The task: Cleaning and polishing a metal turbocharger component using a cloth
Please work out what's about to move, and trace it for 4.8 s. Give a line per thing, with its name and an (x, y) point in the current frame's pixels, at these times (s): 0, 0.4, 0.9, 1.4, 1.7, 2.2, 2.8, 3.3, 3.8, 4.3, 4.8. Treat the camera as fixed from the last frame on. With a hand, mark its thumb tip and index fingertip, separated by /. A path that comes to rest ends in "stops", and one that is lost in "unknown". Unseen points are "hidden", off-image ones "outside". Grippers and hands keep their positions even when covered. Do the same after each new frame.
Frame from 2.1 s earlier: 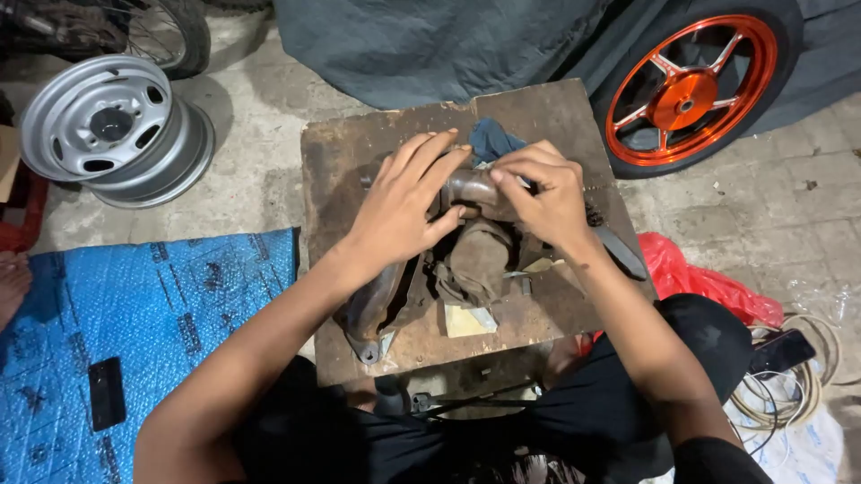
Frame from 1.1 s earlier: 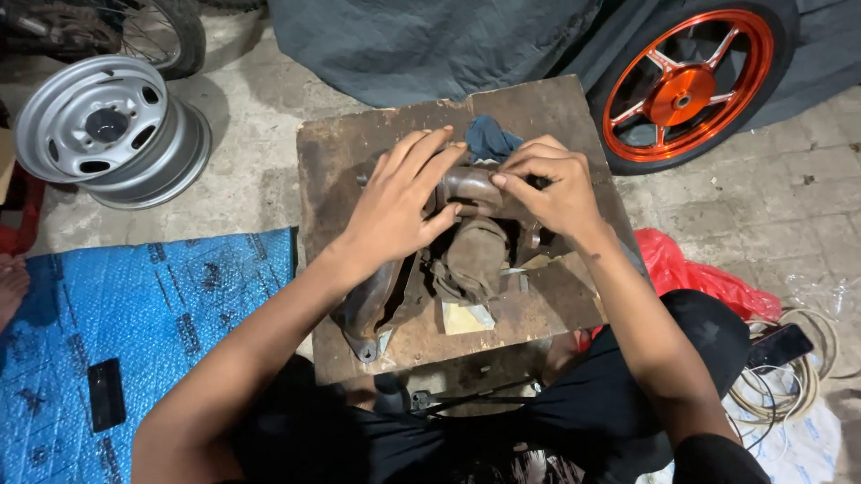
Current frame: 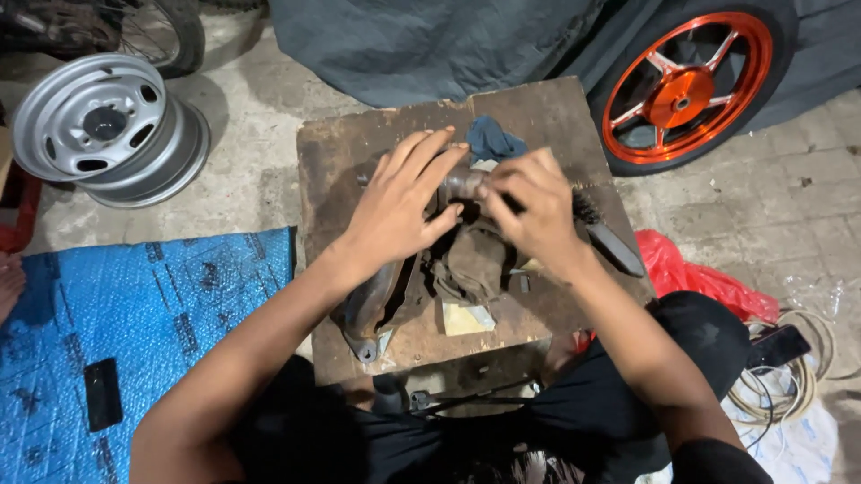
small piece of sandpaper: (490, 188) (487, 180) (484, 179) (491, 182) (487, 185) (516, 180) (499, 179) (485, 185) (479, 191) (479, 191) (482, 183)
right hand: (483, 185)/(488, 189) (479, 187)/(487, 173) (471, 196)/(483, 174) (483, 185)/(490, 178) (487, 180)/(481, 185) (499, 165)/(498, 168) (496, 173)/(491, 180) (487, 184)/(483, 190) (482, 186)/(475, 192) (475, 191)/(477, 194) (476, 191)/(480, 191)

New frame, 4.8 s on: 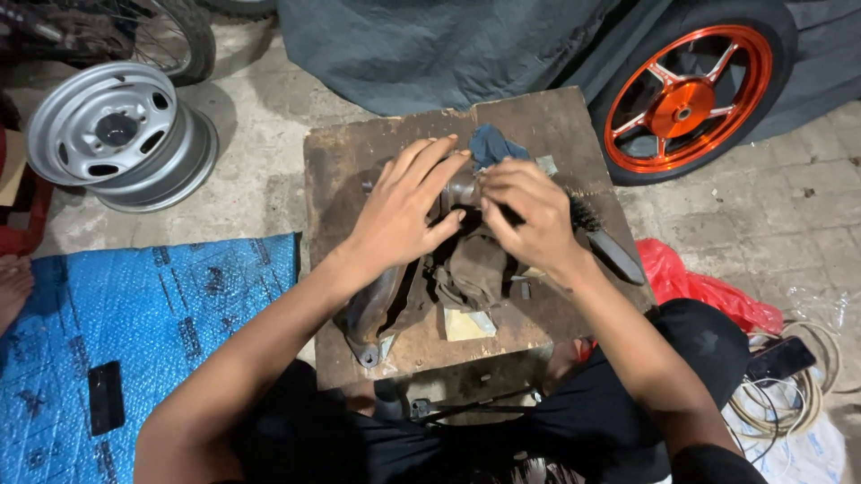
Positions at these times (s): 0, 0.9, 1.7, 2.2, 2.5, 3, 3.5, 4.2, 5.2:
small piece of sandpaper: (484, 190) (492, 190) (499, 186) (506, 189) (499, 194) (501, 191) (502, 196) (509, 199) (487, 194)
right hand: (478, 198)/(482, 198) (492, 188)/(490, 193) (499, 184)/(498, 192) (507, 182)/(502, 193) (499, 193)/(502, 202) (500, 187)/(499, 196) (507, 196)/(497, 194) (522, 199)/(504, 198) (512, 199)/(488, 206)

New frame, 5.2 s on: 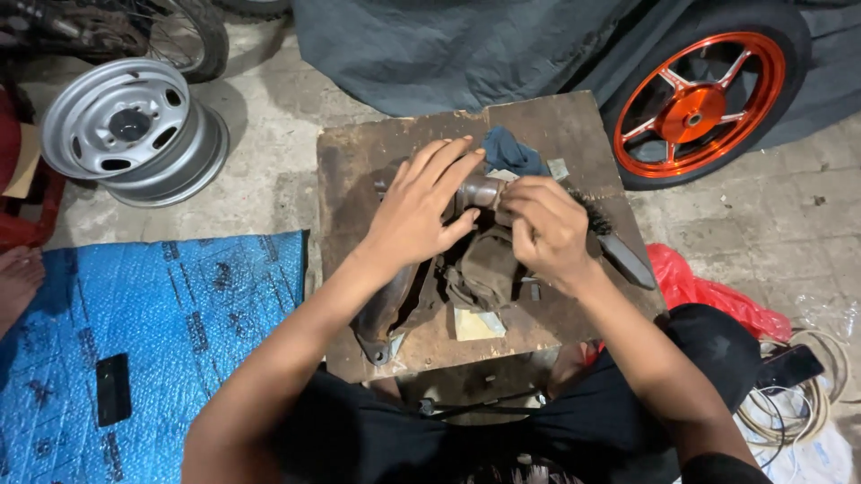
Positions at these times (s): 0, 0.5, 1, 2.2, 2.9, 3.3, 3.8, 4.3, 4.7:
small piece of sandpaper: (502, 198) (494, 195) (492, 193) (501, 178) (520, 180) (520, 183) (508, 178) (507, 178) (494, 185)
right hand: (527, 203)/(503, 209) (517, 210)/(497, 207) (511, 201)/(497, 203) (513, 178)/(491, 177) (524, 180)/(514, 183) (524, 184)/(518, 195) (508, 177)/(502, 183) (504, 179)/(506, 185) (490, 191)/(492, 197)

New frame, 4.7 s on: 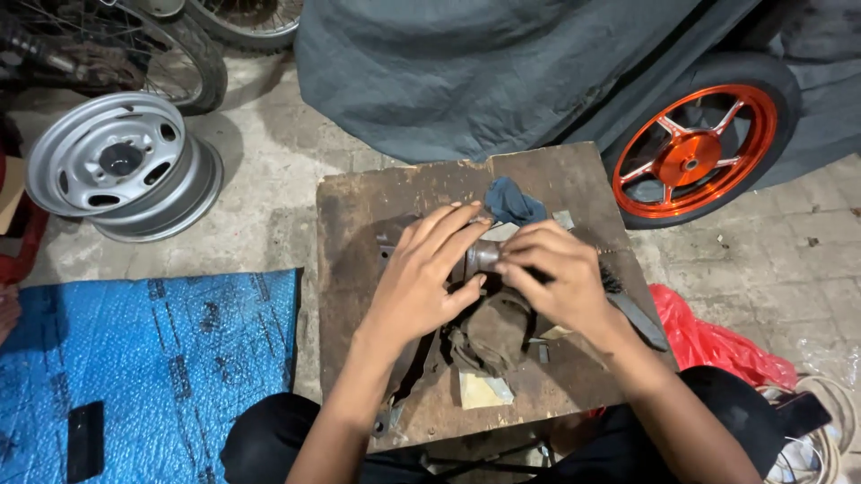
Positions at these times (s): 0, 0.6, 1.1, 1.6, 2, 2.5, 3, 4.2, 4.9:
right hand: (497, 263)/(500, 269) (498, 264)/(501, 269) (493, 264)/(497, 269) (499, 262)/(501, 262) (501, 259)/(503, 261) (503, 259)/(506, 261) (503, 258)/(504, 253) (506, 246)/(504, 246) (502, 265)/(501, 260)

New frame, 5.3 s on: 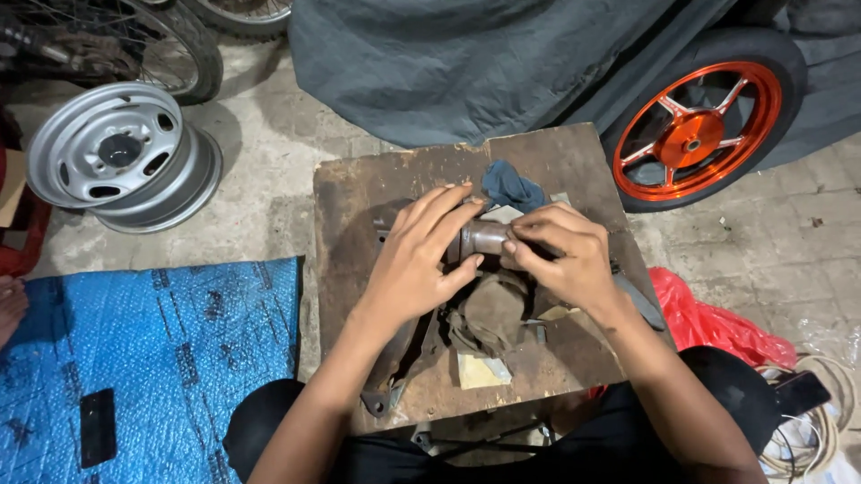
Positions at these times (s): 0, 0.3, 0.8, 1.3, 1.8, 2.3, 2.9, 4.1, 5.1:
right hand: (510, 242)/(514, 241) (513, 236)/(517, 243) (514, 238)/(516, 247) (517, 238)/(519, 247) (522, 229)/(523, 240) (516, 235)/(513, 240) (505, 249)/(515, 235) (529, 247)/(513, 241) (531, 253)/(509, 252)

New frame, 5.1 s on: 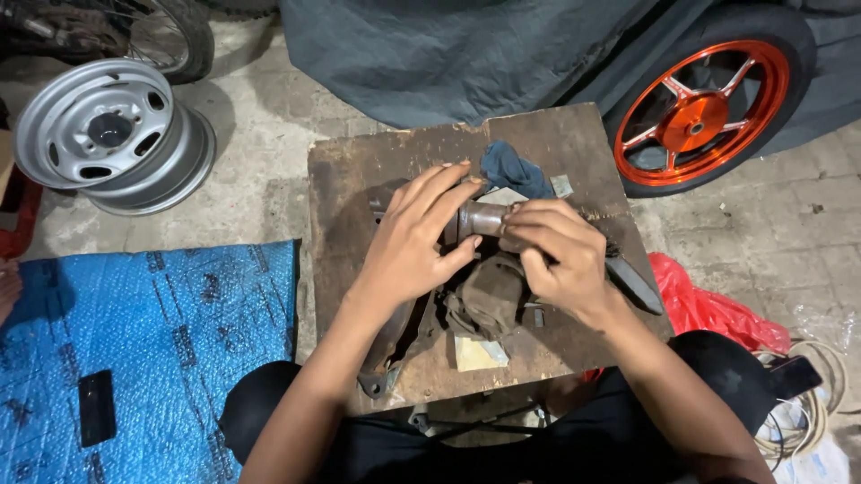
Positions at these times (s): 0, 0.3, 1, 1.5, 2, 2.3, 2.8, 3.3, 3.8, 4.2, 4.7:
small piece of sandpaper: (507, 223) (507, 225) (522, 213) (527, 214) (525, 216) (524, 215) (527, 215) (535, 234) hidden hidden hidden
dirty brown rag: (483, 297) (483, 297) (483, 297) (483, 297) (483, 297) (483, 297) (483, 297) (483, 297) (483, 297) (483, 297) (498, 285)
left hand: (476, 241)/(479, 183) (474, 240)/(478, 185) (477, 240)/(480, 184) (476, 239)/(480, 183) (475, 241)/(479, 183) (475, 240)/(479, 184) (475, 240)/(479, 184) (475, 241)/(479, 187) (474, 241)/(478, 188) (473, 240)/(476, 189) (493, 323)/(497, 299)
right hand: (530, 236)/(508, 235) (530, 237)/(505, 235) (539, 222)/(520, 215) (546, 221)/(529, 218) (546, 227)/(525, 226) (546, 219)/(520, 219) (553, 222)/(528, 219) (534, 239)/(535, 236) (530, 282)/(543, 280) (536, 273)/(547, 268) (509, 311)/(496, 279)

